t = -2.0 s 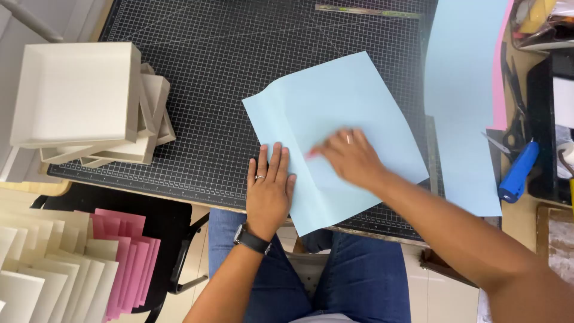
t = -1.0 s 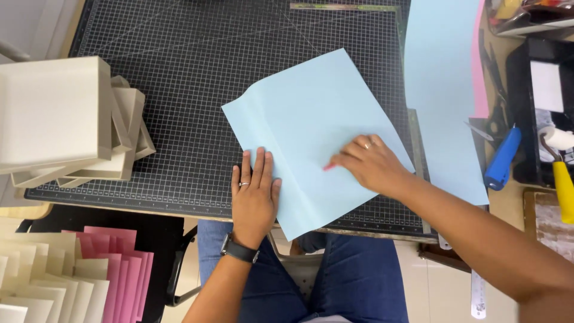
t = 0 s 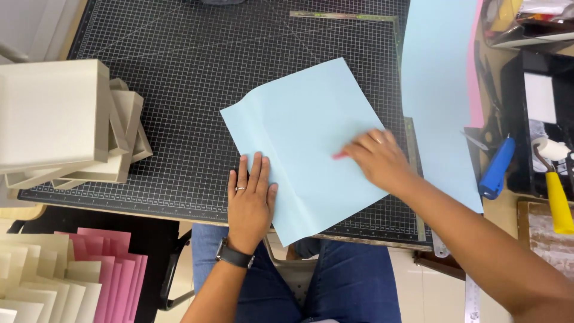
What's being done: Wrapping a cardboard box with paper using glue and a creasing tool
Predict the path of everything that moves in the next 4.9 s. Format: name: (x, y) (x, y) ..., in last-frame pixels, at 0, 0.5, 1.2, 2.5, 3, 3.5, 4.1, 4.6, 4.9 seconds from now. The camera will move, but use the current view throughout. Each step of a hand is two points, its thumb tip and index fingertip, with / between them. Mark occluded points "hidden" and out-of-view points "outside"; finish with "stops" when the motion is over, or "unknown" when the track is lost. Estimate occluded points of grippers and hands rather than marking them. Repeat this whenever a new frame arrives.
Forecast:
red plastic creasing tool: (340, 155) (336, 110) (306, 180) (336, 161) (290, 186) (311, 175) (371, 145) (359, 147) (324, 161)
left hand: (274, 186)/(266, 160) (331, 182)/(333, 153) (347, 241)/(355, 214) (354, 240)/(349, 214) (352, 239)/(351, 214) (349, 238)/(349, 215) (354, 240)/(356, 207) (354, 242)/(355, 208) (355, 244)/(346, 221)
right hand: (349, 156)/(345, 153) (343, 113)/(339, 106) (321, 194)/(310, 165) (343, 173)/(342, 151) (299, 199)/(294, 171) (318, 194)/(313, 170) (377, 156)/(378, 139) (365, 159)/(367, 142) (331, 172)/(327, 157)

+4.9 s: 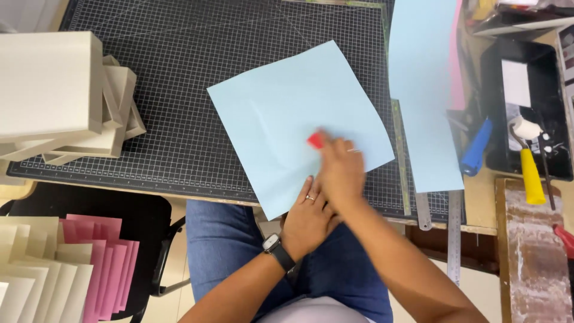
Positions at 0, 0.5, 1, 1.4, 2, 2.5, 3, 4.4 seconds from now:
red plastic creasing tool: (317, 140) (287, 166) (290, 165) (260, 113) (276, 157) (268, 153) (274, 143) (286, 100)
left hand: (346, 219)/(338, 199) (344, 220)/(344, 194) (289, 189)/(272, 158) (282, 188)/(267, 159) (281, 190)/(266, 162) (278, 188)/(267, 160) (278, 187)/(267, 159) (333, 193)/(326, 175)
right hand: (323, 151)/(319, 136) (290, 182)/(287, 162) (299, 162)/(294, 160) (270, 114)/(266, 112) (288, 157)/(282, 155) (280, 152)/(275, 151) (281, 147)/(278, 143) (296, 110)/(288, 96)

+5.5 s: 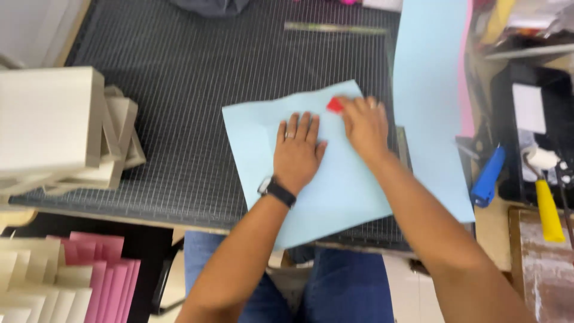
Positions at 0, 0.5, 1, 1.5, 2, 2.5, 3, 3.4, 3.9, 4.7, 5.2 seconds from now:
red plastic creasing tool: (335, 105) (285, 109) (336, 168) (357, 177) (331, 144) (302, 151) (295, 168) (282, 159) (299, 188) (310, 181) (325, 175)
left hand: (325, 143)/(317, 117) (329, 210)/(325, 186) (325, 224)/(320, 187) (328, 231)/(325, 198) (326, 233)/(325, 200) (327, 237)/(326, 204) (328, 253)/(326, 218) (328, 255)/(326, 220) (273, 198)/(282, 174) (264, 179)/(279, 174) (262, 180)/(278, 174)
right hand: (342, 113)/(338, 101) (293, 119)/(289, 102) (346, 172)/(334, 164) (365, 180)/(360, 172) (342, 147)/(330, 143) (323, 150)/(302, 149) (318, 166)/(296, 165) (303, 166)/(283, 157) (308, 198)/(303, 180) (316, 191)/(316, 174) (335, 185)/(332, 175)

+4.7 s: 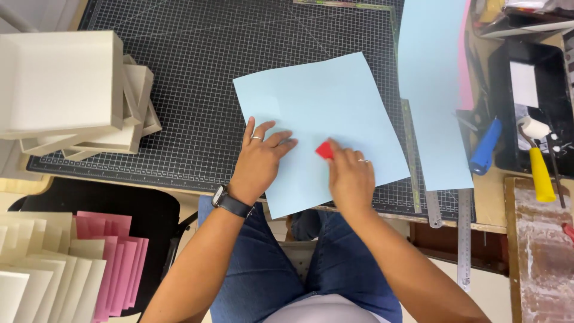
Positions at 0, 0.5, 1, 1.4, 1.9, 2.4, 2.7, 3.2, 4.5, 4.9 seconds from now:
red plastic creasing tool: (325, 150) (339, 144) (383, 142) (373, 139) (327, 113) (303, 140) (274, 95) (436, 125) (438, 140) (438, 140)
light blue paper sheet with box outline: (319, 133) (319, 133) (319, 133) (319, 133) (319, 133) (319, 133) (319, 133) (319, 133) (299, 184) (250, 67)
left hand: (280, 149)/(294, 144) (278, 150)/(294, 144) (281, 149)/(295, 143) (337, 168)/(340, 141) (338, 192)/(342, 161) (337, 207)/(339, 177) (336, 207)/(338, 179) (256, 191)/(249, 171) (215, 195)/(257, 189) (202, 144)/(242, 132)
right hand: (330, 159)/(331, 143) (348, 155)/(346, 144) (389, 151)/(391, 139) (376, 146)/(374, 137) (334, 117)/(330, 110) (324, 153)/(304, 137) (291, 92)/(275, 89) (439, 135)/(447, 114) (355, 173)/(358, 150) (359, 149)/(366, 132)

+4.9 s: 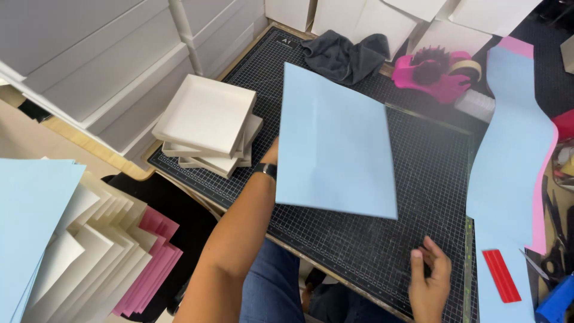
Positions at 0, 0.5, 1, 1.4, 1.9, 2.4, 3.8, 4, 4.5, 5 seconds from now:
light blue paper sheet with box outline: (337, 148) (313, 144) (324, 130) (318, 121) (312, 102) (309, 96) (299, 100) stops
plain light blue paper sheet: (27, 224) (27, 224) (27, 224) (27, 224) (27, 224) (27, 224) outside outside (327, 258) (454, 239)
left hand: (278, 195)/(313, 197) (251, 175)/(287, 168) (254, 170)/(281, 171) (312, 179)/(308, 158) (311, 163)/(305, 137) (265, 187)/(263, 162) (56, 198)/(51, 187) (19, 207)/(23, 202) (191, 298)/(207, 289) (368, 226)/(363, 190)
right hand: (417, 253)/(427, 239) (330, 198)/(349, 163) (331, 175)/(328, 147) (323, 158)/(335, 136) (313, 143)/(323, 124) (302, 129)/(315, 114) (267, 187)/(267, 168) (266, 211)/(266, 190) (335, 227)/(345, 189) (493, 293)/(506, 277)

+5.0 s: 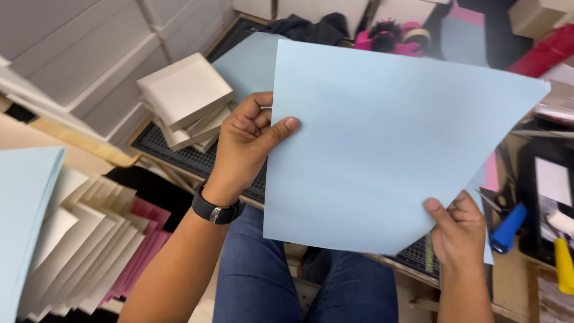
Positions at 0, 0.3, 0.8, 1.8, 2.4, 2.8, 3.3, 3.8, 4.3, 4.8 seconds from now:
plain light blue paper sheet: (381, 148) (409, 154) (397, 216) (341, 193) (343, 172) (351, 165) (361, 172) (356, 165) stops
shallow white cardboard box: (185, 90) (185, 90) (185, 90) (185, 90) (185, 90) (185, 90) (185, 90) (185, 90) (183, 85) (278, 86)
left hand: (293, 123)/(290, 100) (329, 120)/(326, 100) (307, 204)/(326, 207) (273, 231)/(277, 227) (261, 201)/(257, 195) (275, 183)/(268, 176) (292, 186)/(298, 184) (295, 194)/(304, 188) (201, 121)/(196, 99) (259, 117)/(258, 97)
right hand: (431, 203)/(441, 189) (435, 229)/(451, 213) (455, 202)/(456, 195) (383, 190)/(387, 179) (388, 181)/(393, 166) (390, 189)/(395, 172) (401, 171)/(420, 159) (357, 192)/(370, 173) (359, 192)/(369, 170) (365, 182)/(375, 162)

